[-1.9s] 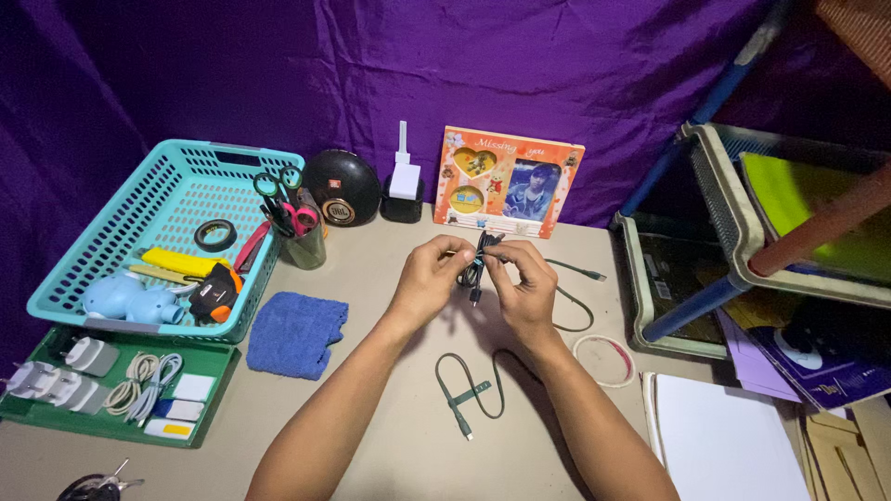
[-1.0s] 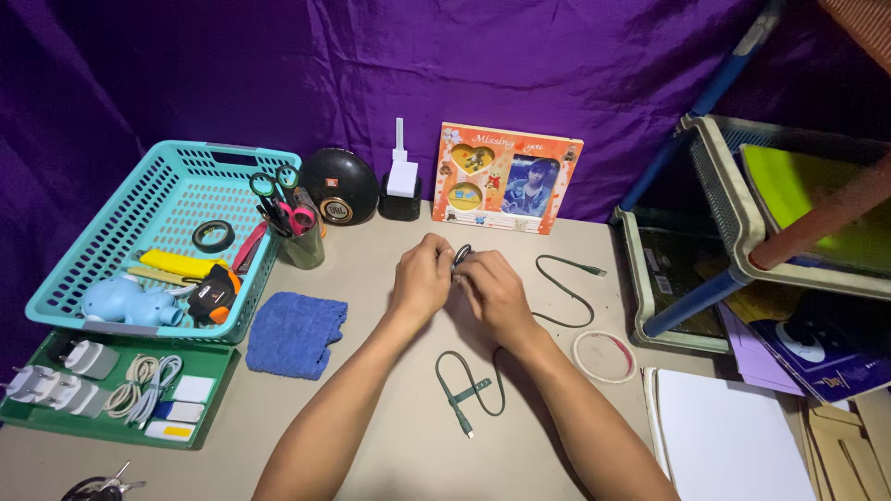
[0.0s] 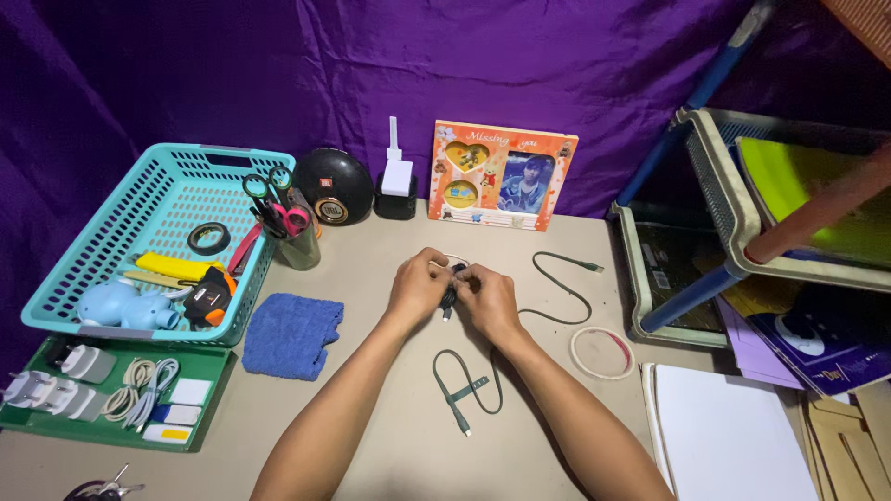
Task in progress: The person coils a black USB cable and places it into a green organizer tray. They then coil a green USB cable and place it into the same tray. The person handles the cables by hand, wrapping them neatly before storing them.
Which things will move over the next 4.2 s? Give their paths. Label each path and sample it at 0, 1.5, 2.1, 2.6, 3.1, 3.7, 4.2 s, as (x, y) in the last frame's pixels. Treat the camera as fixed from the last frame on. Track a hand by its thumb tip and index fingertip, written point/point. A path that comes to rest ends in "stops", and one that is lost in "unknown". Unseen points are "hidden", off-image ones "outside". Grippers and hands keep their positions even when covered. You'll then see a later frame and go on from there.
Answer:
black USB cable: (451, 288) (460, 269) (454, 282) (456, 286) (459, 280) stops
right hand: (456, 282)/(461, 276) (468, 265)/(466, 270) (462, 283)/(460, 271) (465, 275)/(467, 270) stops

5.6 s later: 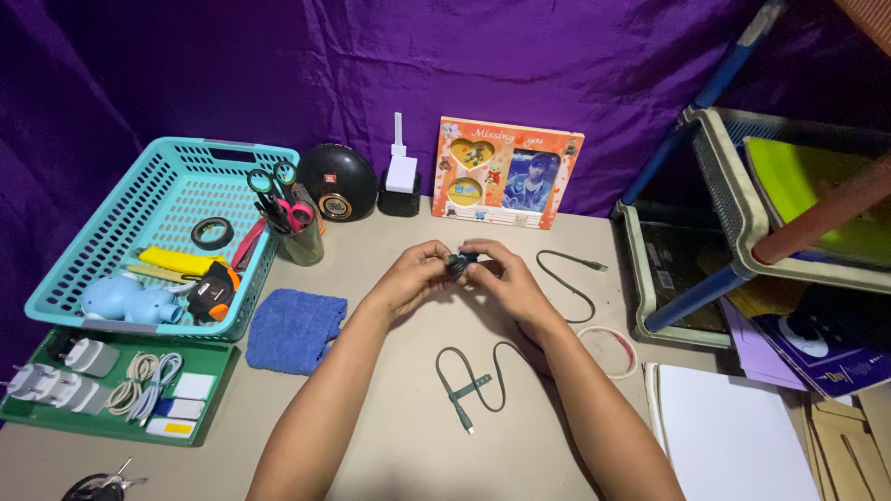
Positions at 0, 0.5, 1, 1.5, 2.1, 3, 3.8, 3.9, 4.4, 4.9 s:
black USB cable: (459, 262) (457, 260) (462, 257) (461, 259) (383, 266) (127, 360) (76, 418) (80, 418) (101, 409) (83, 412)
left hand: (449, 262)/(450, 262) (449, 257)/(454, 245) (447, 249)/(452, 247) (449, 254)/(454, 248) (366, 269)/(367, 258) (102, 389)/(83, 370) (48, 447)/(27, 441) (54, 448)/(34, 442) (83, 435)/(64, 434) (70, 432)/(43, 427)
right hand: (470, 268)/(462, 251) (471, 266)/(472, 257) (477, 259)/(474, 254) (480, 253)/(472, 255) (405, 260)/(400, 252) (170, 322)/(165, 308) (137, 392)/(89, 387) (139, 394)/(95, 388) (150, 398)/(118, 386) (140, 403)/(106, 392)

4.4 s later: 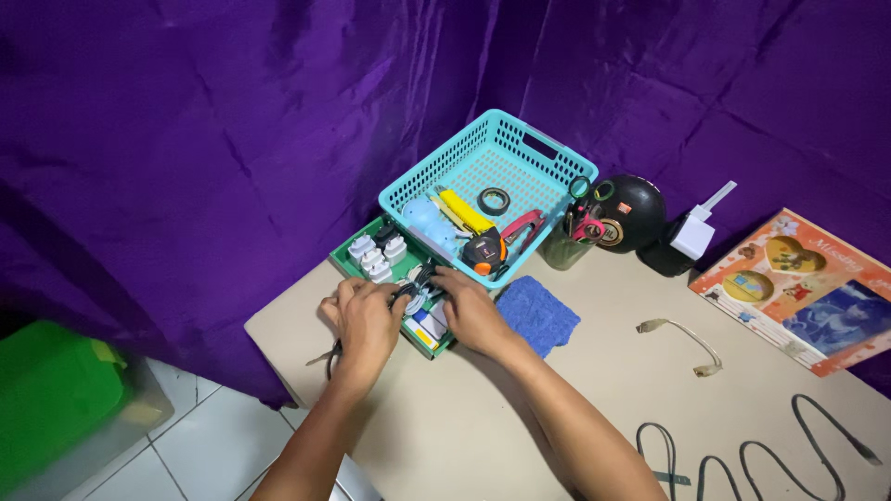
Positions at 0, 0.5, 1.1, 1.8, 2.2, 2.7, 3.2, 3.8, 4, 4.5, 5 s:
black USB cable: (414, 287) (416, 285) (446, 285) stops
short beige USB extension cable: (688, 333) (688, 333) (688, 333) (688, 333) (688, 333) (682, 339) (705, 324) (742, 360) (745, 370) (764, 397) (746, 398)
left hand: (407, 300)/(395, 291) (411, 295)/(399, 282) (522, 313)/(525, 298) (700, 407)/(707, 397) (694, 397)/(696, 393) (689, 354)/(696, 333) (717, 334)/(720, 330) (803, 384)/(805, 367) (818, 387)/(840, 374) (844, 410)/(843, 416) (837, 417)/(836, 424)
right hand: (449, 302)/(434, 280) (455, 304)/(441, 283) (534, 330)/(546, 297) (686, 410)/(701, 387) (702, 398)/(700, 381) (730, 380)/(733, 379) (769, 395)/(779, 366) (853, 409)/(844, 395) (862, 414)/(843, 395) outside/(882, 420) (876, 438)/(845, 414)

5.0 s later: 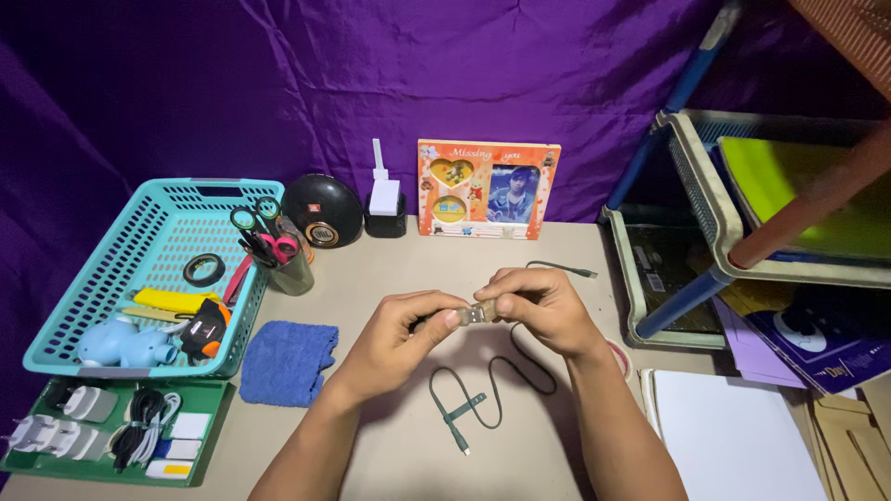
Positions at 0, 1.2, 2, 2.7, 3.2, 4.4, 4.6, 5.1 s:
short beige USB extension cable: (475, 310) (464, 309) (453, 301) (457, 292) (463, 286) (464, 282) (462, 280) (457, 277)
left hand: (456, 317)/(470, 317) (448, 315)/(448, 316) (443, 300)/(447, 296) (442, 290)/(450, 298) (433, 291)/(444, 274) (431, 294)/(447, 273) (427, 288)/(445, 268) (417, 282)/(435, 268)
right hand: (499, 305)/(483, 298) (484, 307)/(472, 297) (470, 296)/(465, 289) (468, 298)/(461, 277) (493, 279)/(479, 267) (501, 274)/(491, 266) (498, 269)/(492, 263) (494, 266)/(478, 258)

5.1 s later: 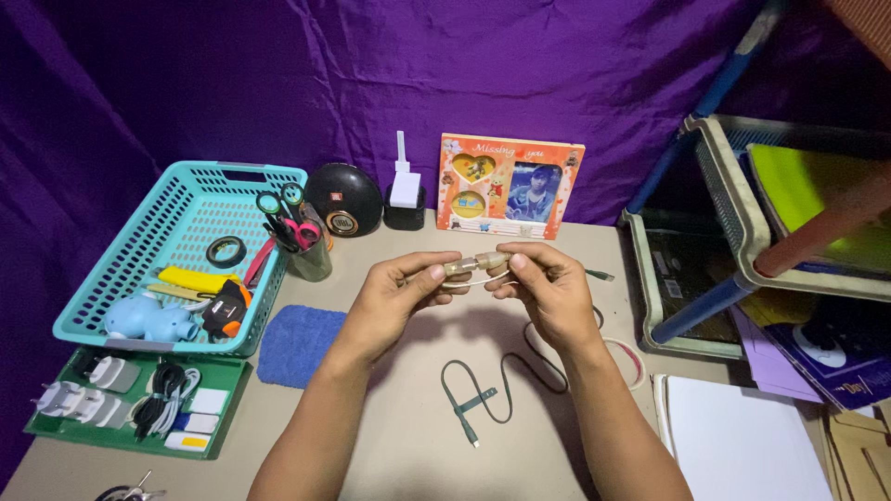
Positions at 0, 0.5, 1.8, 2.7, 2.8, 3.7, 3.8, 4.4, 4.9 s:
short beige USB extension cable: (476, 270) (444, 288) (134, 421) (162, 385) (163, 385) (172, 385) (171, 385) (186, 374) (200, 363)
left hand: (442, 270)/(459, 258) (412, 289)/(430, 277) (120, 452)/(123, 437) (150, 413)/(134, 389) (148, 412)/(131, 393) (152, 418)/(136, 398) (151, 419)/(136, 398) (169, 388)/(153, 370) (366, 339)/(365, 327)
right hand: (517, 258)/(501, 250) (486, 271)/(480, 265) (202, 388)/(192, 368) (205, 385)/(213, 378) (207, 384)/(216, 377) (230, 395)/(222, 383) (230, 393)/(221, 382) (254, 379)/(245, 367) (422, 325)/(416, 317)

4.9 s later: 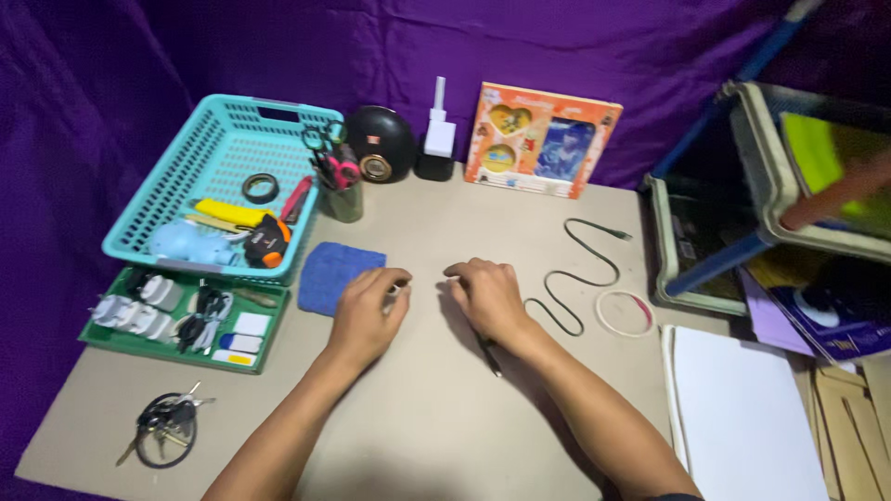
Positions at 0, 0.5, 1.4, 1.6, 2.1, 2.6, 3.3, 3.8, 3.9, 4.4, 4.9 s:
green USB cable with strap: hidden (556, 260) (508, 257) (502, 248) (509, 238) (503, 233) (530, 249) (532, 237) (527, 243) (496, 245) (487, 244)
left hand: (406, 291)/(405, 280) (483, 283)/(477, 279) (480, 231)/(492, 228) (474, 216)/(484, 212) (489, 224)/(497, 218) (475, 210)/(487, 202) (510, 254)/(525, 241) (519, 249)/(535, 238) (507, 237)/(519, 227) (454, 201)/(460, 204) (472, 216)/(474, 217)
right hand: (453, 283)/(447, 277) (493, 286)/(497, 273) (507, 261)/(503, 253) (505, 275)/(503, 257) (517, 241)/(514, 245) (509, 243)/(508, 234) (546, 218)/(532, 240) (547, 216)/(540, 220) (534, 227)/(537, 221) (508, 258)/(510, 247) (493, 266)/(496, 258)

